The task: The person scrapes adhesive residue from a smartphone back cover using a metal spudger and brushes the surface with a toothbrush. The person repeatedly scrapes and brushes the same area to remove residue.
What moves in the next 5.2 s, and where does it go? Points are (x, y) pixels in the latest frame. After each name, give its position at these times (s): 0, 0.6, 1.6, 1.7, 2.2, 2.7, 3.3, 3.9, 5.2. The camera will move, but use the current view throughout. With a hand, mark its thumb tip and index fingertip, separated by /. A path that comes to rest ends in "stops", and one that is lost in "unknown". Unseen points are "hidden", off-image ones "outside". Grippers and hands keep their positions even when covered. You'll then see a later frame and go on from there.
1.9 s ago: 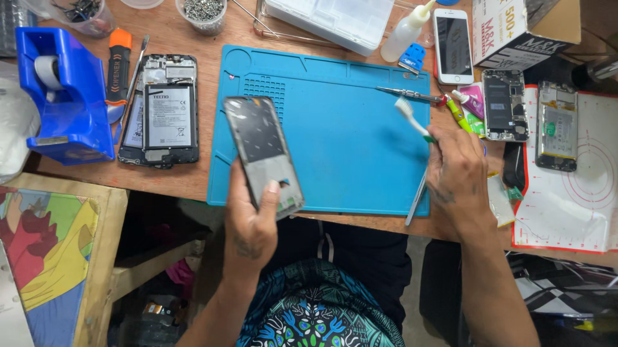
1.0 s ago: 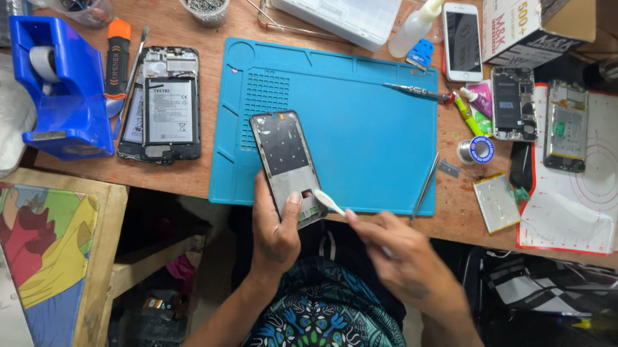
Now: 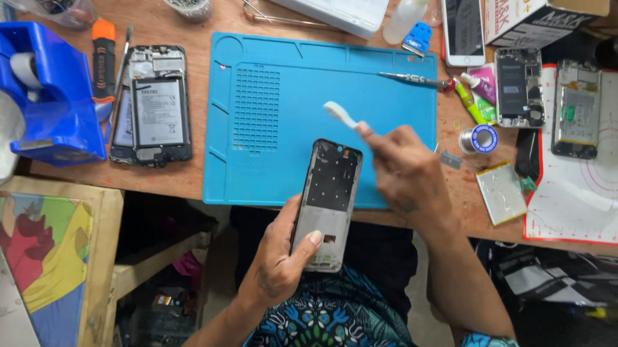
smartphone back cover frame: (326, 204) (320, 209) (276, 197) (276, 197) (277, 195) (276, 192) (276, 189) (277, 188) (290, 138)
green and white toothbrush: (359, 128) (383, 146) (328, 167) (331, 171) (362, 189) (359, 188) (356, 187) (349, 174) (413, 160)
left hand: (315, 237)/(322, 198) (279, 218)/(291, 177) (309, 212)/(277, 160) (308, 211)/(276, 159) (307, 214)/(278, 160) (305, 211)/(279, 155) (305, 206)/(279, 150) (305, 207)/(279, 152) (298, 163)/(294, 153)
right hand: (363, 154)/(348, 128) (368, 160)/(363, 158) (339, 188)/(328, 162) (340, 189)/(329, 164) (368, 203)/(364, 180) (362, 194)/(357, 172) (360, 200)/(352, 179) (352, 188)/(348, 163) (410, 173)/(411, 149)

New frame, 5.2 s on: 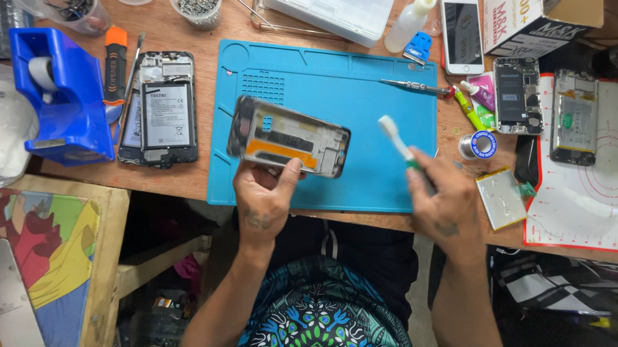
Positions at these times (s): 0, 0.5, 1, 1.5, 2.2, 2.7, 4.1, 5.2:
smartphone back cover frame: (290, 137) (315, 160) (167, 116) (233, 155) (126, 194) (137, 202) (328, 147) (310, 144)
green and white toothbrush: (412, 160) (457, 135) (460, 143) stops
metal screwdriver with red cap: (417, 87) (417, 87) (417, 87) (417, 87) (417, 87) (417, 87) (416, 89) (392, 93)
left hand: (297, 162)/(293, 152) (305, 154)/(295, 126) (135, 108)/(136, 92) (205, 145)/(224, 142) (91, 193)/(126, 184) (99, 199)/(133, 191) (330, 119)/(318, 121) (314, 171)/(300, 126)
right hand: (409, 173)/(410, 149) (453, 143)/(458, 121) (405, 183)/(415, 166) (297, 207)/(338, 137) (237, 300)/(222, 241) (231, 270)/(221, 221) (415, 93)/(421, 85) (371, 96)/(408, 49)

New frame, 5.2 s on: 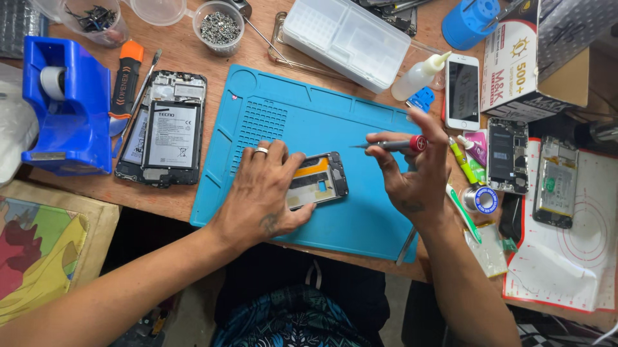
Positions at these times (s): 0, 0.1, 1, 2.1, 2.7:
metal screwdriver with red cap: (391, 145) (385, 143) (339, 137) stops
right hand: (371, 145)/(409, 109) (373, 152)/(429, 112) (335, 146)/(355, 111) (336, 148)/(344, 124) (353, 141)/(358, 104)

